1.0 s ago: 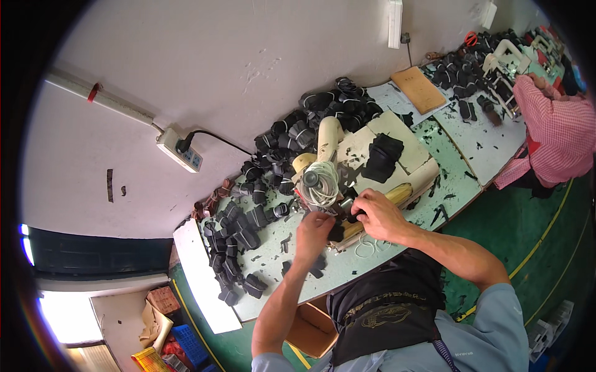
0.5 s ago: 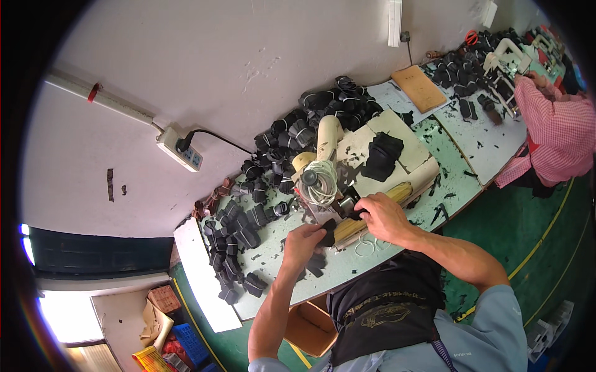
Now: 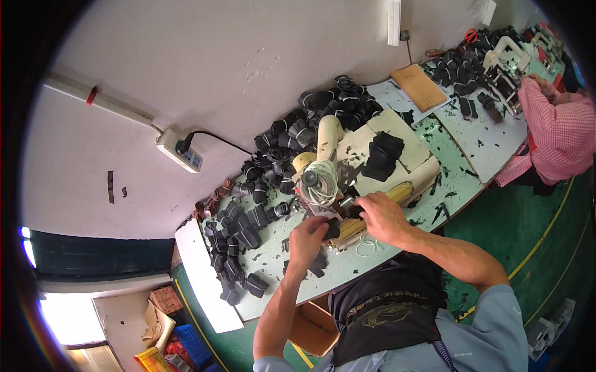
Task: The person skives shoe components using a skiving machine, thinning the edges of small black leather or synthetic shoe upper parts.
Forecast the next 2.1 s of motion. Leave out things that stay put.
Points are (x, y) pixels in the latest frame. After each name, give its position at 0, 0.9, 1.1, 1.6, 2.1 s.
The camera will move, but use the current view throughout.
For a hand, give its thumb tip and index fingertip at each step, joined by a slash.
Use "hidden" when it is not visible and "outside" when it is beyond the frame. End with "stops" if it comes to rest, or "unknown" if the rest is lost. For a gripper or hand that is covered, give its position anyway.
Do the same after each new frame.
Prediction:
stack of black leather pieces: (383, 155) (383, 155) (383, 155) (384, 148) (369, 169)
small black leather piece: (332, 229) (348, 214) (354, 217) hidden hidden
left hand: (327, 225)/(327, 219) (330, 225)/(328, 219) (332, 220)/(330, 215) (321, 232)/(320, 229) (332, 250)/(332, 246)
right hand: (366, 216)/(361, 209) (362, 215)/(355, 209) (359, 215)/(352, 208) (376, 183)/(373, 163) (384, 177)/(367, 148)

